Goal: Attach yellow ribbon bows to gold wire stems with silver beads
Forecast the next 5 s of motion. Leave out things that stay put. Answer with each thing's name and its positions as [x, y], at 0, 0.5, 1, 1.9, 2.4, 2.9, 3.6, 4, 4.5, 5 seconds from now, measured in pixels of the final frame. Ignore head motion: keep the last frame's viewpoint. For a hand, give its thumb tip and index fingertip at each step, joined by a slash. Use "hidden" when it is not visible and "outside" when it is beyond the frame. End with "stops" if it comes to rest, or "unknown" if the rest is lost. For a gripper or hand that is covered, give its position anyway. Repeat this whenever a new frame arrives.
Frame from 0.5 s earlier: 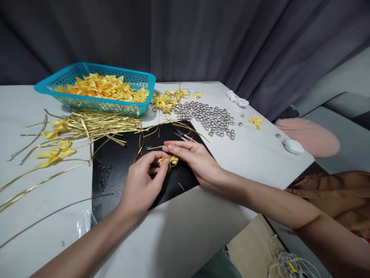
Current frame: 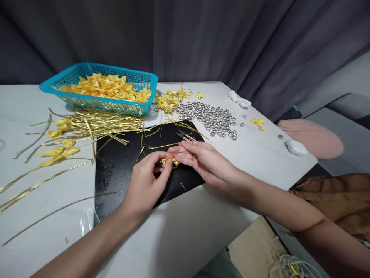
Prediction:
yellow ribbon bow with silver bead: [170, 162] [170, 162] [170, 163] [165, 162] [168, 159] [167, 161] [168, 161] [172, 173] [169, 175] [169, 177]
thin gold wire: [173, 158] [172, 153] [173, 167] [172, 165] [174, 162] [173, 164] [174, 151] [177, 156] stops
left hand: [172, 160]/[174, 160] [172, 159]/[171, 160] [173, 160]/[173, 159] [169, 161]/[171, 159] [168, 159]/[169, 157] [168, 159]/[170, 158] [169, 160]/[171, 160] [174, 170]/[176, 174] [172, 173]/[177, 176] [173, 176]/[178, 176]
right hand: [178, 141]/[176, 146] [174, 134]/[170, 142] [167, 152]/[165, 153] [166, 157]/[166, 156] [168, 148]/[172, 150] [166, 155]/[171, 147] [175, 145]/[175, 137] [178, 145]/[179, 138] [182, 140]/[187, 133] [185, 139]/[190, 133]

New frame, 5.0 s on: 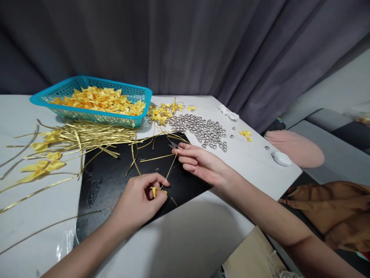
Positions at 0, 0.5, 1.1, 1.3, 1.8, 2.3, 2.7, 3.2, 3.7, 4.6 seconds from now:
yellow ribbon bow with silver bead: [159, 192] [158, 190] [158, 189] [160, 192] [162, 194] [165, 188] [166, 186] [166, 176] [161, 167] [164, 168]
thin gold wire: [170, 169] [170, 167] [173, 167] [173, 169] [172, 167] [174, 166] [175, 166] [176, 160] [163, 177] hidden
left hand: [164, 190]/[169, 190] [163, 189]/[169, 187] [163, 189]/[167, 194] [166, 187]/[168, 194] [170, 182]/[163, 198] [170, 182]/[168, 189] [169, 182]/[168, 186] [169, 179]/[163, 177] [164, 169]/[159, 171] [163, 170]/[161, 171]
right hand: [176, 152]/[181, 146] [178, 151]/[182, 144] [176, 153]/[172, 148] [175, 152]/[175, 146] [175, 149]/[179, 145] [178, 146]/[183, 139] [179, 146]/[178, 138] [187, 133]/[186, 133] [161, 170]/[165, 172] [157, 173]/[166, 178]

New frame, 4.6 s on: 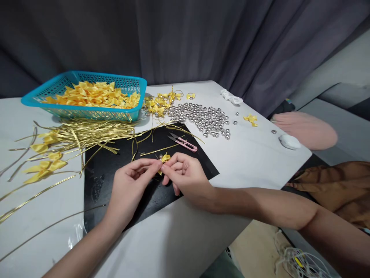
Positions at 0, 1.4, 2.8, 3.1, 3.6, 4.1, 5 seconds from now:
yellow ribbon bow with silver bead: [164, 161] [155, 158] [155, 157] [155, 161] [157, 171] [170, 176] [154, 158]
thin gold wire: hidden [156, 172] [153, 176] [157, 175] [162, 172] [168, 169] [152, 179]
left hand: [162, 163]/[161, 164] [154, 157]/[153, 160] [155, 156]/[153, 159] [158, 159]/[154, 162] [168, 169]/[168, 169] [174, 174]/[173, 176] [155, 156]/[153, 157]
right hand: [157, 166]/[166, 170] [157, 164]/[158, 164] [157, 171]/[156, 173] [161, 169]/[157, 171] [163, 167]/[162, 171] [164, 161]/[168, 163] [162, 171]/[152, 167]

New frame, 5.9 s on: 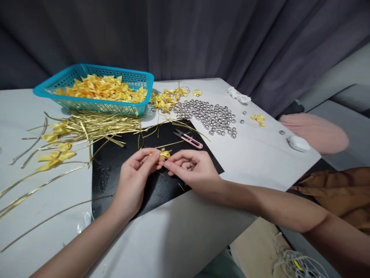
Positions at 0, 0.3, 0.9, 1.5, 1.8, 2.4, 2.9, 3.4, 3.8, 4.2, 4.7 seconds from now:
yellow ribbon bow with silver bead: [164, 155] [166, 154] [165, 154] [166, 155] [167, 155] [169, 155] [167, 154] [160, 163] [175, 171] [172, 166] [167, 159]
thin gold wire: hidden hidden [159, 172] [160, 173] [160, 173] [161, 173] [161, 173] [164, 169] [167, 166] [170, 163] hidden
left hand: [162, 151]/[161, 152] [164, 153]/[163, 153] [164, 152]/[161, 152] [164, 154]/[162, 153] [166, 153]/[162, 151] [168, 156]/[154, 156] [165, 154]/[142, 161] [170, 161]/[146, 167] [177, 170]/[152, 170] [171, 164]/[145, 167] [164, 159]/[139, 164]
right hand: [162, 165]/[164, 165] [159, 159]/[168, 162] [158, 164]/[167, 162] [159, 161]/[168, 161] [158, 162]/[168, 162] [159, 162]/[169, 162] [158, 163]/[168, 162] [167, 160]/[167, 163] [167, 158]/[168, 160] [168, 156]/[173, 157] [170, 171]/[162, 169]

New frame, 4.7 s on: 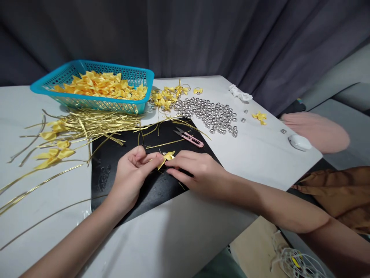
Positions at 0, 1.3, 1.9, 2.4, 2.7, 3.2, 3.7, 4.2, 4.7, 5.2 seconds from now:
left hand: [164, 158]/[138, 163] [167, 156]/[144, 164] [165, 152]/[146, 160] [166, 157]/[147, 161] [165, 156]/[146, 161] [165, 159]/[141, 162] [172, 165]/[151, 167] [168, 165]/[149, 169] stops
right hand: [170, 170]/[162, 168] [164, 165]/[170, 167] [163, 167]/[169, 166] [159, 165]/[169, 165] [158, 165]/[167, 166] [168, 149]/[173, 148] [169, 150]/[170, 156] [160, 160]/[166, 162] [167, 152]/[169, 157] [172, 139]/[178, 147]

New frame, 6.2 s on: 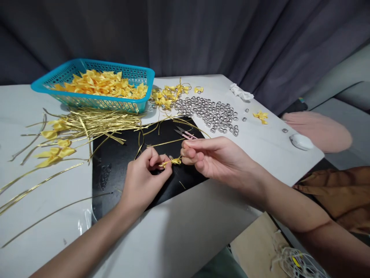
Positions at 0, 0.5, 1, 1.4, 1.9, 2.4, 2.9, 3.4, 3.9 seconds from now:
yellow ribbon bow with silver bead: [172, 162] [172, 164] [175, 166] [175, 165] [179, 166] [178, 170] [178, 172] [177, 176] [180, 175]
thin gold wire: [179, 158] [180, 156] [180, 152] [185, 154] [184, 152] [184, 152] [187, 155] [187, 157] [190, 157]
left hand: [170, 165]/[153, 168] [171, 166]/[153, 169] [172, 170]/[153, 168] [176, 170]/[154, 167] [179, 167]/[167, 163] [179, 168]/[177, 165] [178, 171]/[179, 172] [178, 174]/[179, 177] [180, 178]/[180, 179]
right hand: [180, 146]/[190, 149] [187, 136]/[194, 135] [191, 119]/[195, 126] [199, 121]/[204, 130] [198, 115]/[202, 122] [195, 114]/[199, 122] [198, 121]/[200, 128] [196, 126]/[196, 133] [196, 128]/[197, 134]

